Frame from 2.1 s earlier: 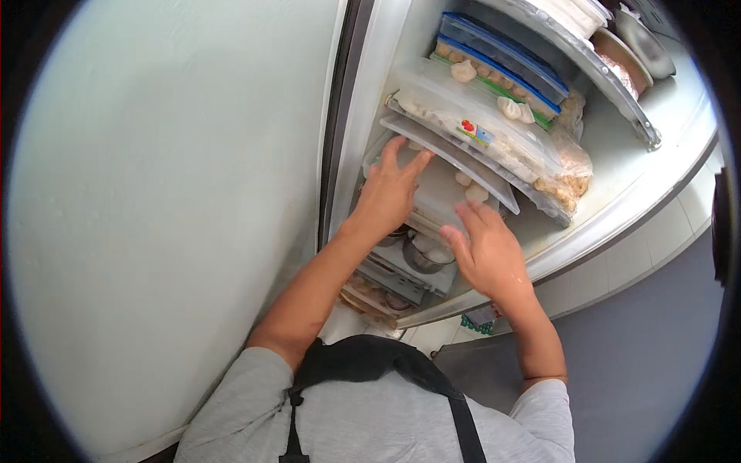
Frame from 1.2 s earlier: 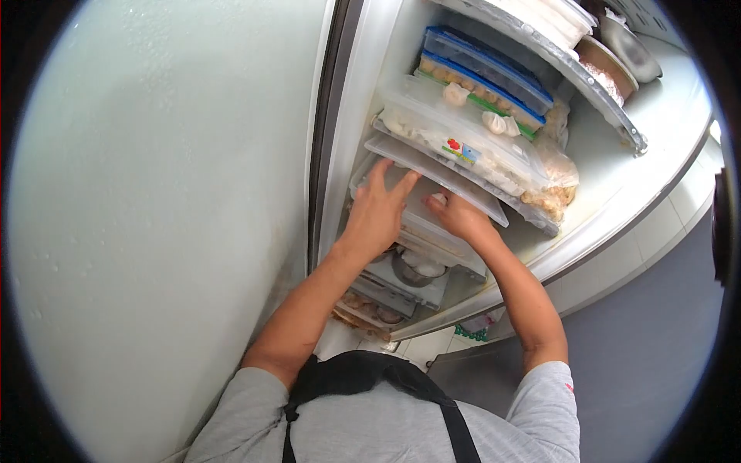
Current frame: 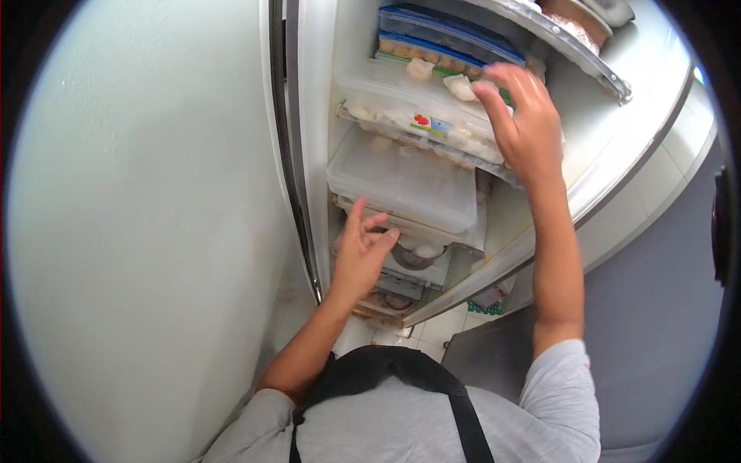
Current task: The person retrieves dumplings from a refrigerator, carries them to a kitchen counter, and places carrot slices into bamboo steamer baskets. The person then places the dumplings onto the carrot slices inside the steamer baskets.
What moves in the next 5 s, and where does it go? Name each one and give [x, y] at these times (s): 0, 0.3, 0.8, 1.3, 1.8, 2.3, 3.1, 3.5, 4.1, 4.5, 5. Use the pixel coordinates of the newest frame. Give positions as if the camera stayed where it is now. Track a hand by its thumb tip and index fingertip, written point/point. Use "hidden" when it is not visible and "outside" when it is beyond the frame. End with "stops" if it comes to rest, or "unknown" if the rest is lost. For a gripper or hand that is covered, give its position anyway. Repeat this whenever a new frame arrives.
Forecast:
translucent plastic container lid: [403, 179] [403, 179] [421, 154] hidden hidden hidden hidden hidden hidden hidden hidden
translucent plastic dumpling container: [401, 205] [401, 205] [429, 162] hidden hidden hidden hidden hidden hidden hidden hidden
handful of white dumplings: [491, 90] [492, 104] [492, 104] [492, 104] [519, 101] [474, 87] [496, 94] [500, 92] [501, 93] [500, 86] [485, 224]
handful of white dumplings: [446, 81] [446, 81] [446, 81] [446, 81] [446, 81] [452, 84] [462, 89] [462, 88] [462, 89] [455, 68] [409, 54]
left hand: [395, 235]/[368, 204] [399, 223]/[373, 205] [407, 165]/[401, 160] [407, 155]/[412, 155] [436, 179]/[437, 171] [449, 86]/[440, 59] [474, 111]/[466, 81] [475, 109]/[466, 79] [474, 104]/[459, 81] [468, 79]/[448, 68] [443, 27]/[428, 40]
right hand: [475, 92]/[495, 79] [452, 238]/[492, 210] [454, 170]/[478, 154] [457, 158]/[471, 145] [494, 109]/[509, 96] [461, 103]/[475, 81] [488, 106]/[490, 85] [489, 104]/[489, 86] [494, 100]/[491, 86] [495, 91]/[493, 80] [465, 199]/[440, 194]

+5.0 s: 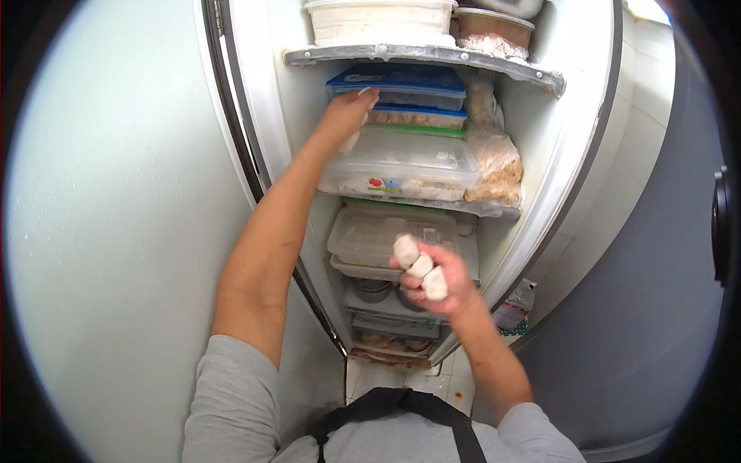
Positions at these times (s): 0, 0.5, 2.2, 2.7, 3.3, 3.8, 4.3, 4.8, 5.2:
handful of white dumplings: [420, 266] [406, 326] [347, 454] hidden hidden hidden hidden hidden hidden
handful of white dumplings: [357, 122] [316, 162] outside outside outside hidden hidden hidden hidden
left hand: [375, 90]/[370, 104] [297, 126]/[325, 142] outside unknown
right hand: [425, 243]/[402, 244] [408, 309]/[389, 312] [338, 441]/[336, 433] unknown

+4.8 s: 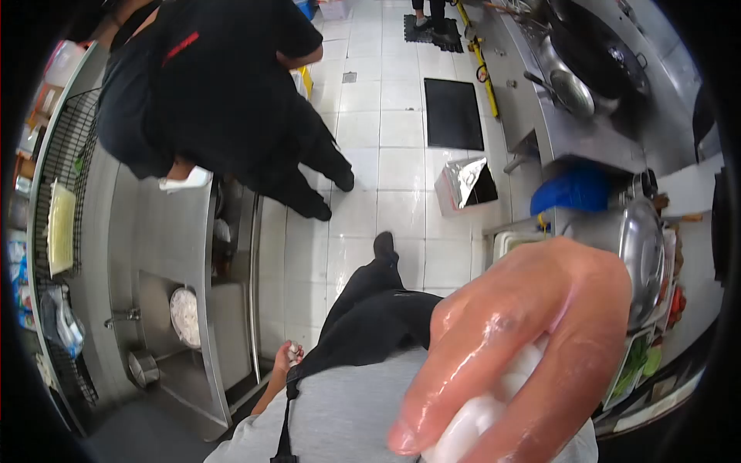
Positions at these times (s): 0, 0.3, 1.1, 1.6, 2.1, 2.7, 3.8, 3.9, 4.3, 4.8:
handful of white dumplings: [480, 417] outside outside [416, 14] hidden hidden hidden hidden hidden hidden
handful of white dumplings: [294, 352] [287, 272] [311, 126] [325, 71] outside outside outside outside outside outside
left hand: [289, 339]/[298, 345] [290, 254]/[294, 264] [347, 125]/[353, 130] [320, 65]/[325, 67] outside outside outside outside outside outside
right hand: outside outside outside [409, 9]/[410, 12] [409, 12]/[409, 13] outside outside outside outside outside

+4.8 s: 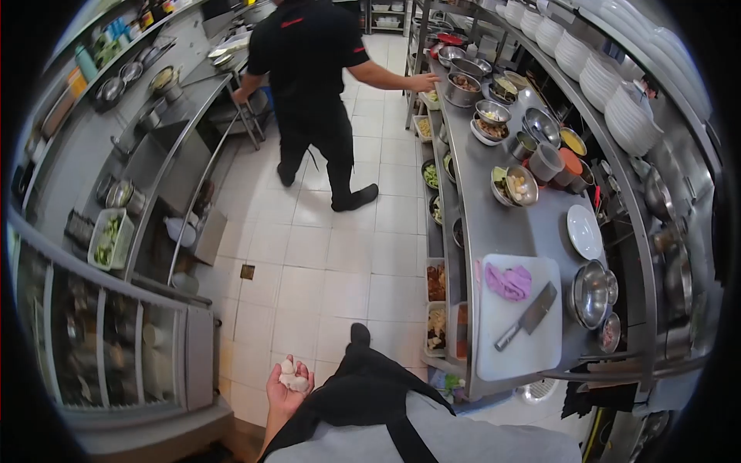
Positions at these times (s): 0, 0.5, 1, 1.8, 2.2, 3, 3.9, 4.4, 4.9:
handful of white dumplings: hidden hidden hidden [384, 62] [398, 53] [373, 25] [394, 19] [409, 19] [424, 13]
handful of white dumplings: [292, 375] [261, 245] [317, 124] [361, 80] [360, 59] [330, 46] [342, 24] [376, 16] [402, 11]
left hand: [276, 365]/[288, 357] [250, 233]/[262, 227] [314, 110]/[326, 112] [358, 72]/[365, 75] [356, 53]/[362, 54] [325, 43]/[328, 44] [342, 21]/[343, 22] [354, 32]/[354, 32] [403, 8]/[404, 10]
right hand: [444, 403]/[444, 400] [411, 363]/[416, 362] [391, 312]/[395, 315] [383, 54]/[380, 57] [397, 45]/[392, 46] [372, 20]/[368, 21] [396, 15]/[393, 15] [412, 16]/[409, 16] [427, 10]/[425, 11]

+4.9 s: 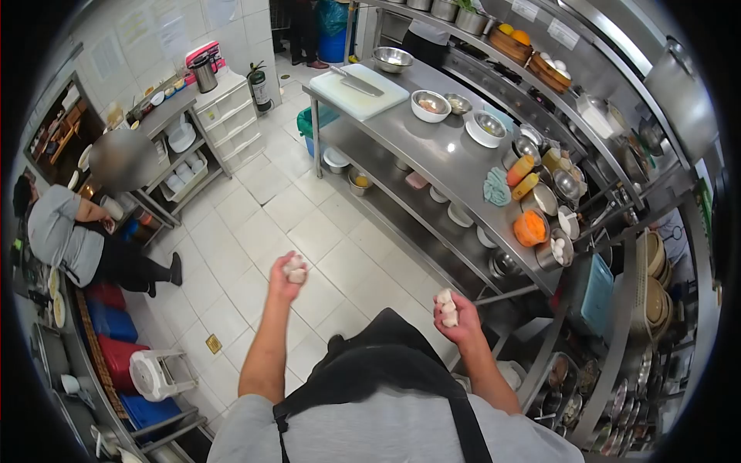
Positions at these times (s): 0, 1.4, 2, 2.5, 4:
handful of white dumplings: [447, 309] [384, 118] [386, 89] stops
handful of white dumplings: [295, 270] [337, 76] [346, 72] [352, 70] [352, 70]
steel cleaver: [358, 82] [358, 82] [358, 82] [357, 88] [322, 87]
left hand: [288, 258]/[293, 255] [340, 67]/[344, 70] [356, 67]/[359, 61] [334, 72]/[341, 68] [307, 95]/[310, 94]
right hand: [454, 292]/[444, 294] [385, 108]/[383, 113] [385, 89]/[387, 82] [395, 101]/[400, 96] [467, 99]/[476, 96]

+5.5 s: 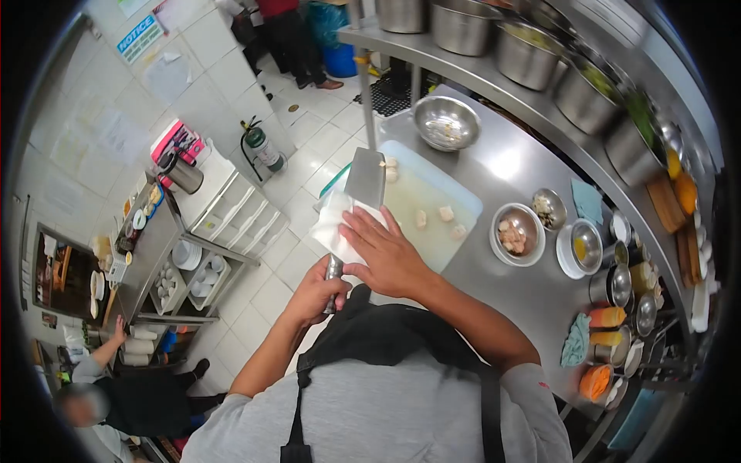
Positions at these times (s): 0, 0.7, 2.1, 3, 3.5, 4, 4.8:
steel cleaver: [360, 197] [264, 186] [343, 222] [384, 220] stops
white paper towel: [338, 226] [294, 140] hidden hidden hidden hidden hidden
left hand: [347, 287]/[345, 270] [246, 242]/[246, 227] [293, 225]/[301, 219] [343, 213]/[349, 199] [287, 239]/[281, 230] [278, 291]/[279, 293] [291, 276]/[290, 276]
right hand: [351, 265]/[348, 231] [304, 132]/[298, 133] [436, 250]/[447, 238] unknown

